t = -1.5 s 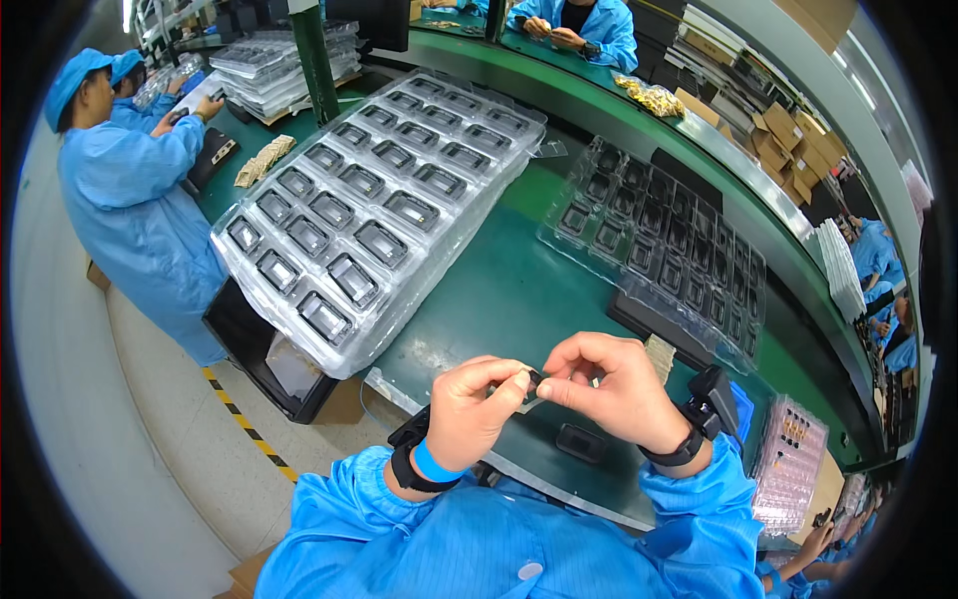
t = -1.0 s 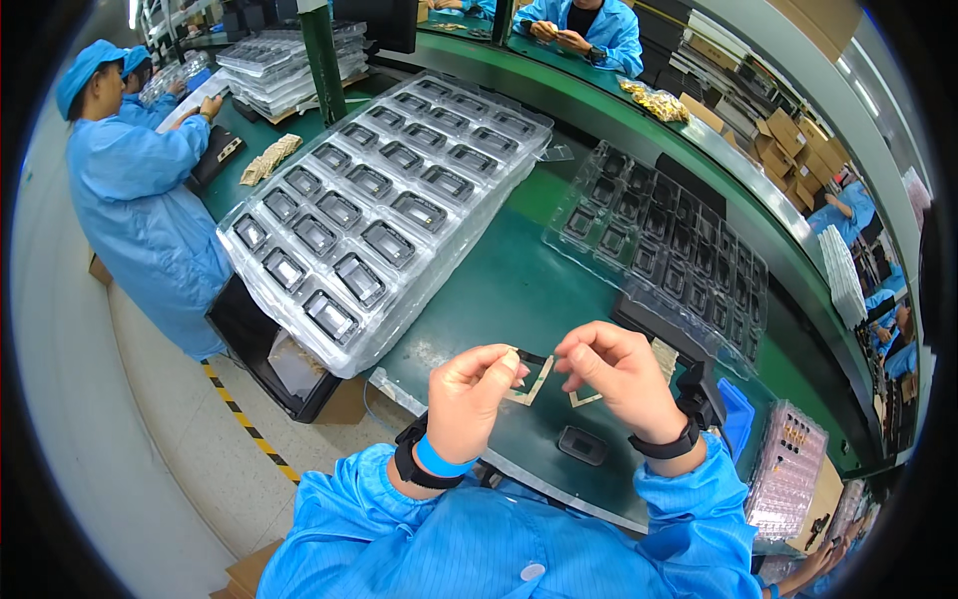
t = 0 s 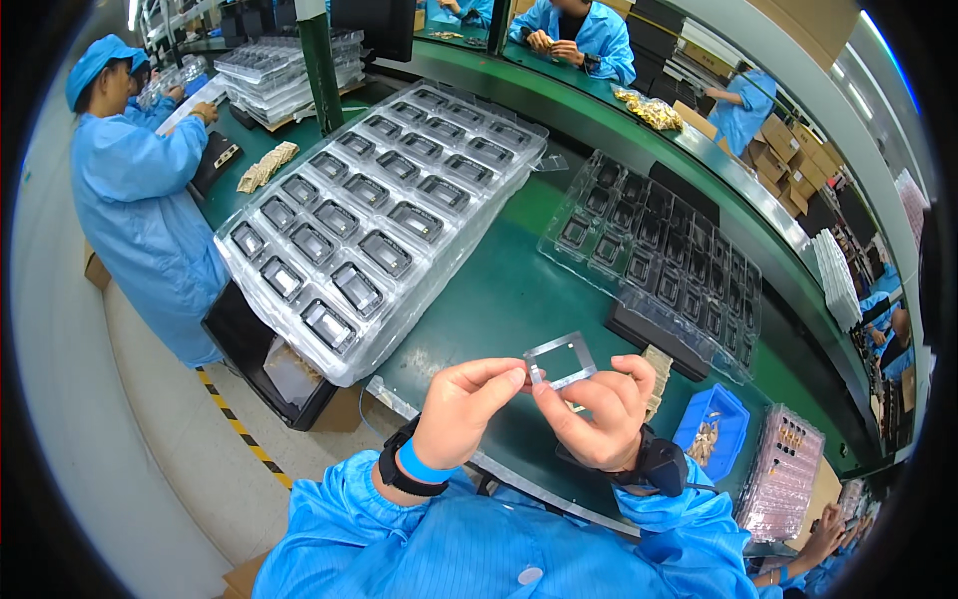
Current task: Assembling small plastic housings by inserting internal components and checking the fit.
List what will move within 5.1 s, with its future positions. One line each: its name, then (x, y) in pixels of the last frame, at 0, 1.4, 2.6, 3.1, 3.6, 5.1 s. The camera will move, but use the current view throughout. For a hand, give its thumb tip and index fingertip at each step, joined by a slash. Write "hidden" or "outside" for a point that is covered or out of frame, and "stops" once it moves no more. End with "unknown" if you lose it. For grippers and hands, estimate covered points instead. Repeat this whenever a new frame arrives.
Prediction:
thin black flex frame with adhesive backing: (560, 361) (554, 392) (553, 396) (554, 384) hidden (531, 385)
left hand: (513, 378)/(530, 363) (521, 393)/(534, 381) (506, 386)/(527, 389) (499, 372)/(527, 387) (518, 376)/(533, 390) (519, 389)/(530, 395)
right hand: (553, 398)/(540, 392) (563, 383)/(566, 380) (559, 387)/(565, 386) (556, 394)/(566, 359) (550, 407)/(545, 391) (554, 373)/(546, 365)

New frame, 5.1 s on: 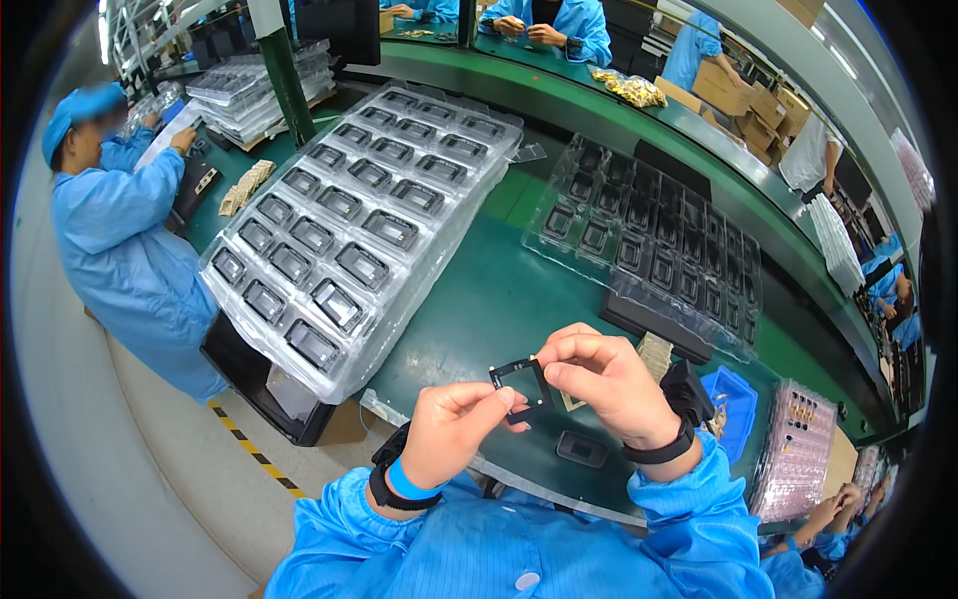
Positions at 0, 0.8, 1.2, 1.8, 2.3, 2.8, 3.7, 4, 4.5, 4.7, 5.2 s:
thin black flex frame with adhesive backing: (521, 389) (517, 421) (517, 421) (521, 427) (520, 428) (524, 431) (543, 424) (541, 418) (516, 372) (522, 373) (498, 367)
left hand: (509, 395)/(522, 399) (507, 397)/(512, 384) (504, 397)/(509, 389) (506, 396)/(513, 394) (509, 397)/(517, 398) (510, 400)/(521, 398) (531, 395)/(538, 396) (530, 390)/(537, 391) (496, 357)/(503, 348) (499, 359)/(506, 349) (451, 353)/(483, 345)
right hand: (544, 376)/(535, 368) (529, 402)/(526, 396) (531, 399)/(527, 395) (530, 399)/(529, 400) (531, 401)/(528, 402) (535, 402)/(535, 404) (550, 395)/(551, 397) (546, 389)/(547, 393) (547, 368)/(548, 359) (552, 365)/(554, 360) (529, 363)/(532, 355)

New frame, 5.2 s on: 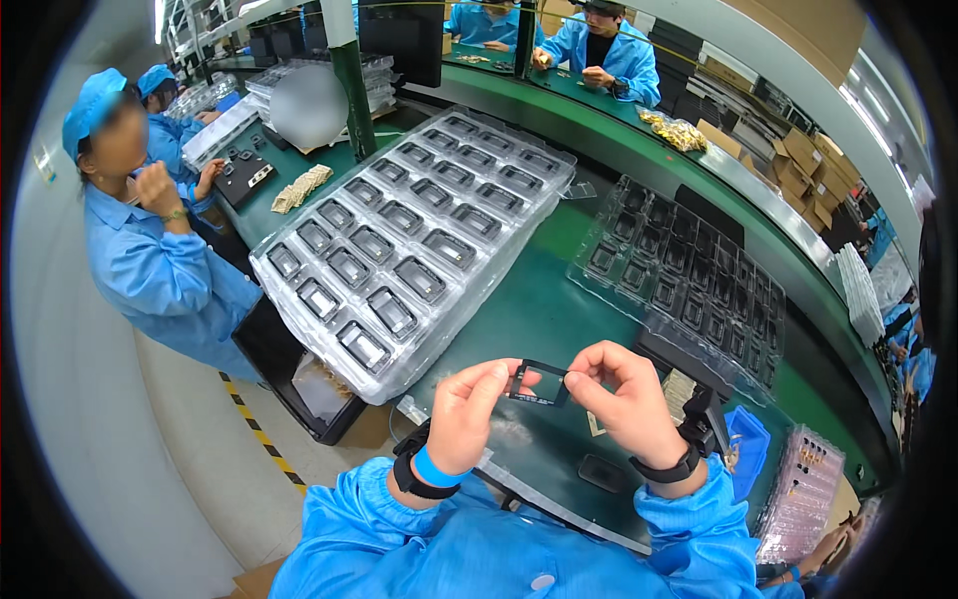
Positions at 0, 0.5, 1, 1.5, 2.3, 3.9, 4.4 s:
thin black flex frame with adhesive backing: (539, 383) (527, 401) (540, 406) (540, 406) (543, 410) (499, 329) hidden
left hand: (498, 367)/(526, 363) (490, 359)/(535, 382) (517, 360)/(552, 391) (521, 359)/(547, 390) (518, 363)/(551, 372) (500, 355)/(520, 351) (540, 372)/(550, 360)
right hand: (567, 382)/(570, 376) (551, 384)/(552, 372) (553, 392)/(561, 383) (557, 396)/(565, 391) (559, 404)/(569, 397) (556, 358)/(558, 347) (718, 263)/(724, 264)

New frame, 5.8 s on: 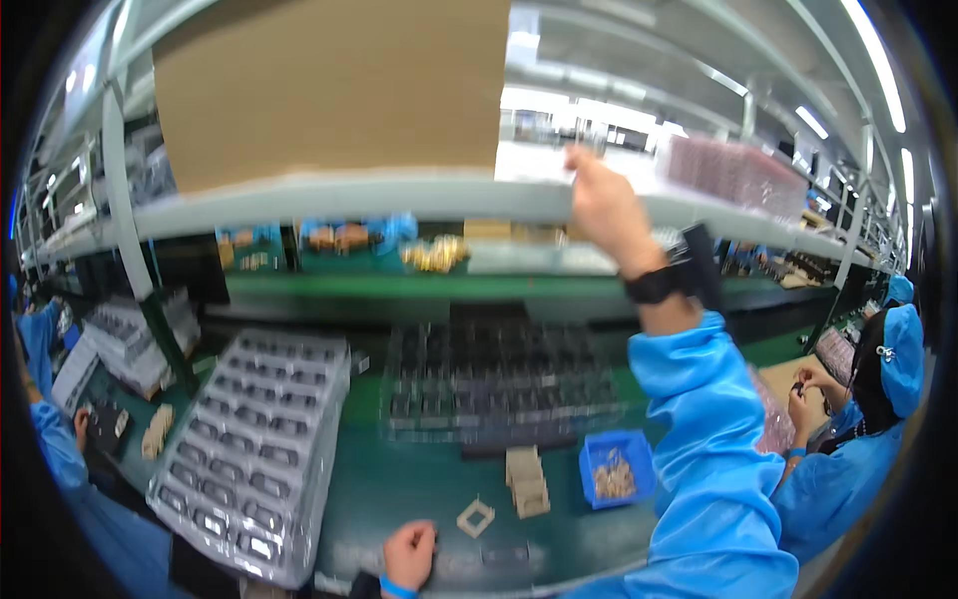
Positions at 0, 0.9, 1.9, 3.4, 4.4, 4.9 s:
thin flex frame with tan adhesive backing: (474, 518) (474, 518) (532, 535) (569, 521) (590, 510) (644, 475)
left hand: (431, 528)/(432, 525) (488, 554)/(473, 530) (513, 548)/(518, 547) (545, 529)/(552, 536) (580, 515)/(584, 514) (599, 477)/(592, 475)
right hand: (584, 180)/(570, 156) (528, 541)/(530, 529) (536, 535)/(540, 530) (588, 511)/(583, 508) (600, 512)/(604, 506) (659, 479)/(660, 473)

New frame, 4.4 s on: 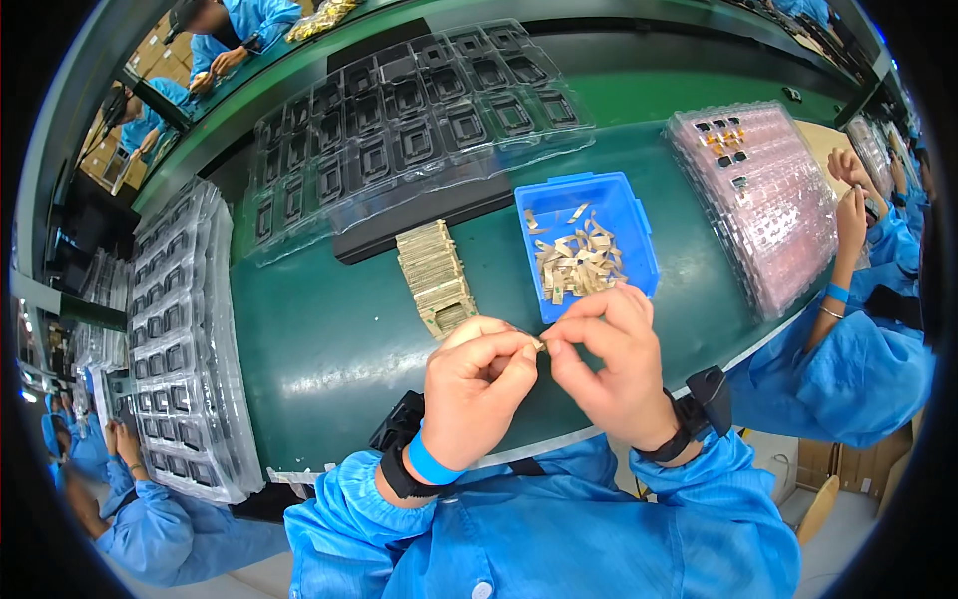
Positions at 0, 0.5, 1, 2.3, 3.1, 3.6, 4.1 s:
thin flex frame with tan adhesive backing: (536, 344) (632, 281) (521, 339) (428, 407) stops
left hand: (524, 351)/(531, 348) (556, 270)/(545, 264) (498, 343)/(504, 354) (435, 435)/(387, 392) (439, 439)/(424, 426) (438, 439)/(425, 424) (437, 439)/(423, 411)
right hand: (556, 348)/(560, 338) (663, 284)/(664, 274) (538, 383)/(528, 368) (453, 402)/(461, 396) stops

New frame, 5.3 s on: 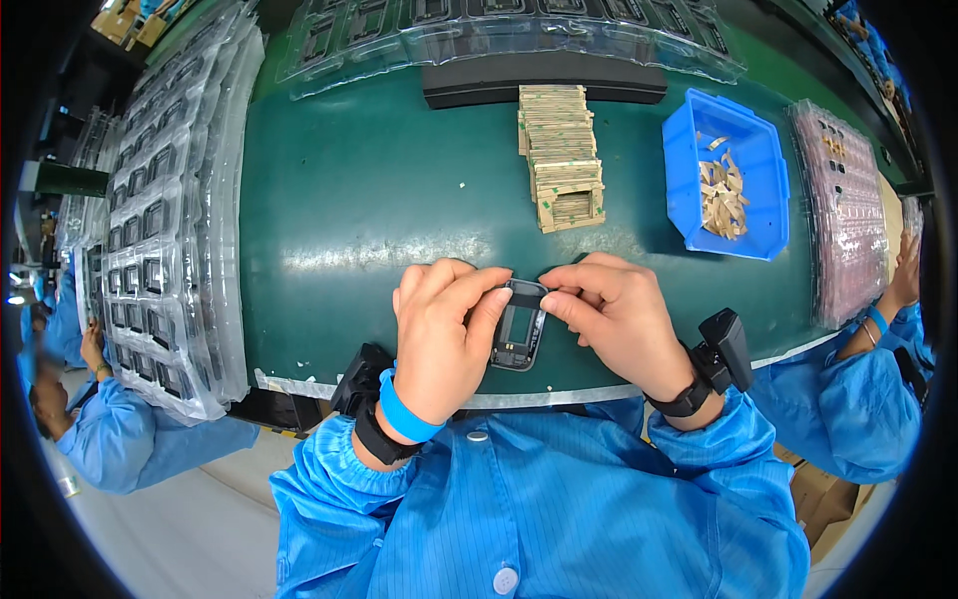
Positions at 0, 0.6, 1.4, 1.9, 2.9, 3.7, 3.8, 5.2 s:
thin flex frame with tan adhesive backing: (518, 323) (519, 326) (495, 321) (482, 318) (507, 321) (517, 320) (518, 323) (505, 319)
small dark plastic housing: (518, 325) (519, 326) (495, 323) (488, 323) (508, 321) (517, 320) (518, 323) (505, 319)
small clear protective film: hidden hidden hidden hidden (599, 306) (755, 219) (755, 219) hidden
left hand: (498, 294)/(501, 274) (507, 295)/(503, 281) (484, 363)/(499, 344) (494, 366)/(504, 341) (485, 359)/(504, 344) (506, 317)/(500, 290) (503, 317)/(497, 291) (506, 347)/(476, 287)
right hand: (546, 302)/(545, 285) (540, 293)/(553, 291) (550, 325)/(526, 307) (516, 318)/(495, 308) (614, 280)/(607, 276) (755, 199)/(761, 187) (753, 200)/(758, 184) (539, 318)/(527, 293)

